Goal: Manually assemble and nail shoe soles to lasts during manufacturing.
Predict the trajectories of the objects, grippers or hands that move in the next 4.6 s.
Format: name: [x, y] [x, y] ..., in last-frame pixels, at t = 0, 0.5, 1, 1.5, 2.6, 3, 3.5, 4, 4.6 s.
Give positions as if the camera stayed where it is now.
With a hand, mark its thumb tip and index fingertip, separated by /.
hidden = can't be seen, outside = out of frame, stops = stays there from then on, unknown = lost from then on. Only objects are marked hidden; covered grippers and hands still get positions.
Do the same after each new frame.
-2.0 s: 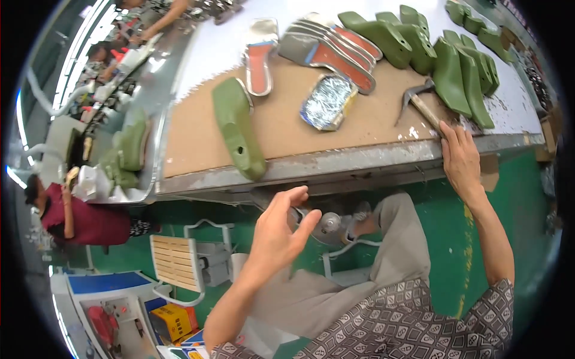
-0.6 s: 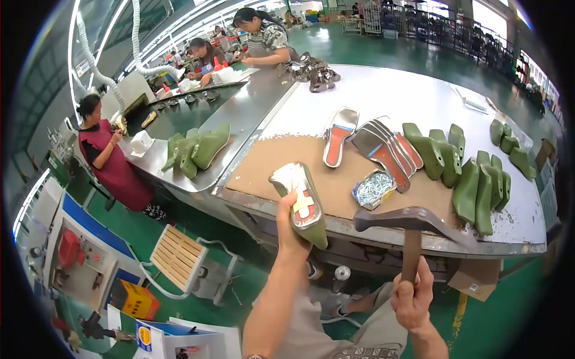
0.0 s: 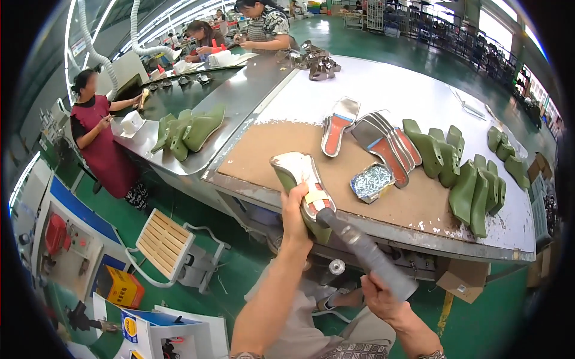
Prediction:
hammer with wooden handle: [370, 262] [396, 220] [427, 220] [444, 218] stops
green shoe last with attached insole: [304, 190] [299, 184] [265, 143] [269, 141] [265, 145] stops
green shoe last: [425, 149] [425, 149] [425, 149] [425, 149] [437, 160] [327, 206] [291, 260] stops
orange and silver insole: [381, 153] [381, 153] [381, 153] [381, 153] [353, 189] [328, 216] [289, 255] stops
left hand: [299, 184]/[311, 185] [307, 191]/[292, 169] [271, 175]/[251, 135] [298, 168]/[291, 139] [360, 191]/[357, 188] [304, 190]/[343, 178] [247, 231]/[244, 211] [359, 191]/[358, 186] [366, 176]/[358, 176]
right hand: [361, 281]/[367, 271] [388, 266]/[401, 241] [436, 252]/[438, 236] [394, 178]/[403, 177] [454, 183]/[446, 180] [360, 245]/[351, 220] [340, 273]/[326, 260] [334, 276]/[319, 264] [331, 277]/[322, 263]

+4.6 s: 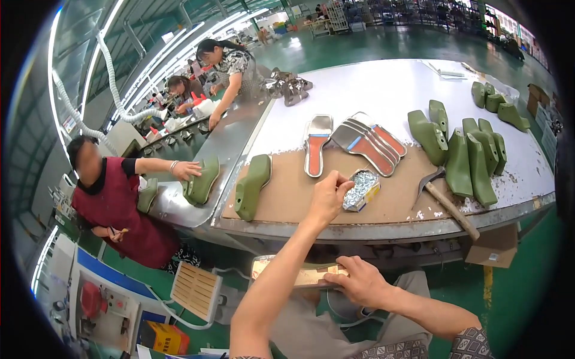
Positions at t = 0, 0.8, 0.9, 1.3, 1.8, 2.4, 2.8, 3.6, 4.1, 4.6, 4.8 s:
hammer with wooden handle: [440, 197] [439, 191] [440, 191] [407, 228] [366, 263] [399, 252] [372, 259] [364, 263] [437, 193] [429, 189] [429, 189]
green shoe last with attached insole: [252, 186] [252, 186] [252, 186] [252, 186] [252, 186] [252, 186] [252, 186] [252, 186] [252, 186] [252, 186] [254, 173]
green shoe last: [304, 278] [306, 278] [306, 277] [305, 277] [303, 276] [307, 276] [307, 275] [305, 276] [307, 228] [269, 193] [272, 189]
orange and silver insole: [304, 274] [305, 275] [304, 275] [302, 276] [303, 273] [303, 272] [306, 270] [303, 272] [290, 223] hidden hidden
left hand: [349, 185]/[343, 186] [337, 266]/[337, 265] [337, 267]/[335, 266] [335, 270]/[334, 267] [337, 272]/[335, 267] [326, 287]/[327, 261] [332, 286]/[329, 262] [328, 288]/[325, 264] [307, 254]/[291, 210] [270, 206]/[251, 209] [268, 201]/[243, 196]
right hand: [341, 286]/[327, 276] [460, 218]/[456, 200] [462, 213]/[454, 196] [434, 263]/[430, 242] [411, 293]/[393, 271] [427, 285]/[426, 258] [411, 291]/[397, 270] [404, 291]/[389, 270] [459, 219]/[455, 203] [448, 213]/[442, 197] [450, 214]/[444, 197]

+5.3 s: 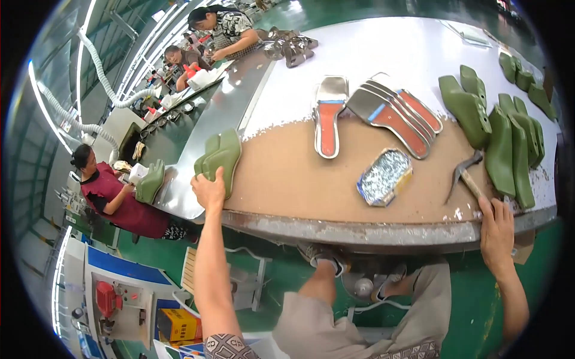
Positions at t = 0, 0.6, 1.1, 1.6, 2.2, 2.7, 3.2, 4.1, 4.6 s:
green shoe last with attached insole: [207, 153] [194, 155] [173, 179] [181, 173] [185, 167] [193, 158] stops
green shoe last: [223, 160] [209, 163] [209, 163] [209, 163] [209, 163] [212, 155] [207, 164] stops
green shoe last: [465, 111] [465, 111] [465, 111] [465, 111] [465, 111] [465, 111] [465, 111] [456, 106] [324, 228]
orange and silver insole: [330, 116] [330, 116] [330, 116] [330, 116] [330, 116] [330, 116] [334, 103] [345, 202] [350, 199]
left hand: [221, 170]/[202, 175] [193, 170]/[192, 172] [178, 183]/[165, 178] [184, 173]/[169, 166] [190, 179]/[170, 174] [215, 168]/[193, 167] [336, 133]/[320, 118] [329, 208]/[334, 189] [284, 213]/[325, 192]
right hand: [488, 219]/[485, 199] [497, 220]/[492, 201] [502, 218]/[501, 200] [509, 218]/[508, 201] [511, 221]/[512, 203] [496, 220]/[493, 201] [483, 224]/[482, 202] [466, 113]/[466, 120] [358, 283]/[368, 236]

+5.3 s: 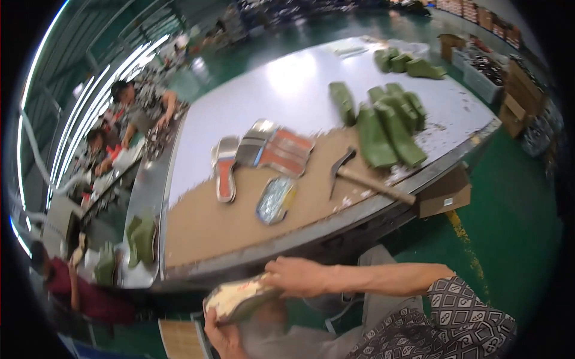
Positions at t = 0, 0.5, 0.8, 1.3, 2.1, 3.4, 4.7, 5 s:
hammer with wooden handle: [364, 180] [364, 180] [364, 180] [364, 180] [364, 180] [364, 180] [318, 243] [336, 229]
green shoe last: [244, 303] [243, 286] [258, 310] [251, 310] [249, 302] [252, 307] [253, 304] [256, 303]
orange and silver insole: [241, 294] [240, 289] [252, 303] [248, 302] [247, 297] [251, 302] [254, 300] [256, 299]
left hand: [209, 309]/[209, 294] [198, 308]/[202, 295] [212, 317]/[216, 313] [203, 314]/[204, 306] [274, 201]/[273, 201] [274, 277]/[270, 273] [289, 295]/[275, 274] [288, 298]/[272, 275]
right hand: [284, 295]/[260, 281] [298, 291]/[271, 272] [307, 309]/[282, 295] [296, 299]/[271, 289] [299, 296]/[276, 284] [300, 300]/[279, 281] [369, 268]/[343, 250] [381, 257]/[361, 235]

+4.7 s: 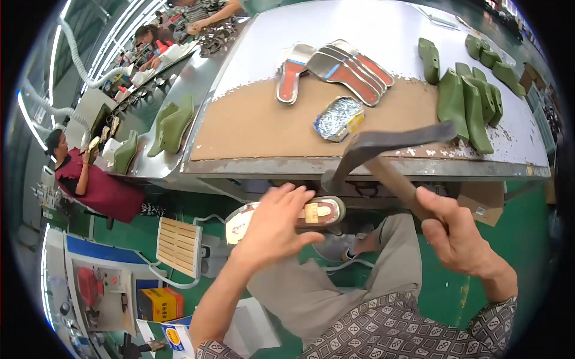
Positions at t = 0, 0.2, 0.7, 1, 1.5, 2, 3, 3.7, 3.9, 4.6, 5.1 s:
hammer with wooden handle: [386, 175] [403, 170] [418, 144] [353, 179] [393, 144] [397, 145] [432, 134] stops
green shoe last: [284, 222] [284, 222] [284, 223] [286, 221] [284, 222] [278, 226] [201, 116] [193, 118] stops
green shoe last: [451, 104] [451, 104] [451, 104] [451, 104] [451, 104] [451, 104] [451, 104] [451, 104] [451, 104] [446, 95] [374, 182]
orange and silver insole: [344, 76] [344, 76] [344, 76] [344, 76] [344, 76] [344, 76] [344, 76] [343, 70] [331, 31] [290, 136] [284, 167]
left hand: [321, 225]/[316, 196] [318, 228]/[311, 195] [320, 228]/[309, 198] [323, 226]/[306, 199] [327, 225]/[305, 204] [315, 229]/[307, 198] [201, 122]/[187, 128] [360, 82]/[326, 70] [342, 56]/[311, 42] [313, 141]/[317, 135] [357, 172]/[379, 157]
right hand: [423, 226]/[412, 193] [432, 222]/[426, 188] [442, 223]/[446, 179] [408, 218]/[391, 182] [417, 215]/[412, 178] [427, 179]/[420, 153] [457, 164]/[452, 143] [443, 166]/[442, 144] [459, 144]/[470, 132] [461, 116]/[457, 110] [377, 108]/[379, 78]

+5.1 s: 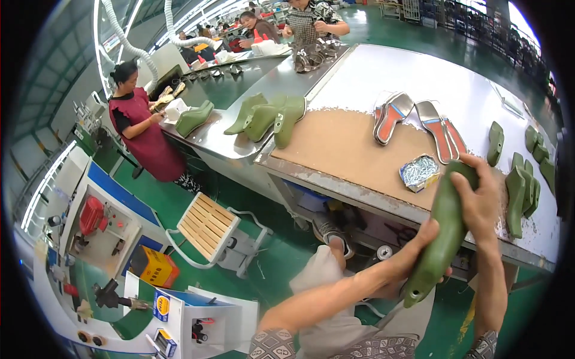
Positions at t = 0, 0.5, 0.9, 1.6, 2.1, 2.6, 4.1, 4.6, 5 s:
hammer with wooden handle: [478, 211] [478, 211] [478, 211] [478, 211] [478, 211] [478, 211] [452, 232] [454, 241] [452, 246]
green shoe last: [442, 233] [393, 208] [349, 241] [350, 242] [349, 243] [362, 244] [353, 245] stops
orange and silver insole: [380, 200] [364, 221] [353, 235] [352, 237] [350, 239] [364, 239] [355, 241] stops
left hand: [431, 222]/[440, 217] [363, 192]/[400, 191] [301, 211]/[293, 193] [408, 176]/[408, 175] [414, 165]/[413, 158] [416, 173]/[406, 163] [383, 247]/[383, 243] [369, 260]/[379, 233] [369, 262]/[376, 235]
right hand: [457, 178]/[465, 156] [400, 266]/[411, 222] [380, 261]/[377, 237] [378, 264]/[372, 244] [378, 264]/[373, 244] [424, 195]/[415, 196] [463, 281]/[473, 251] [457, 285]/[471, 255] [461, 284]/[471, 258]

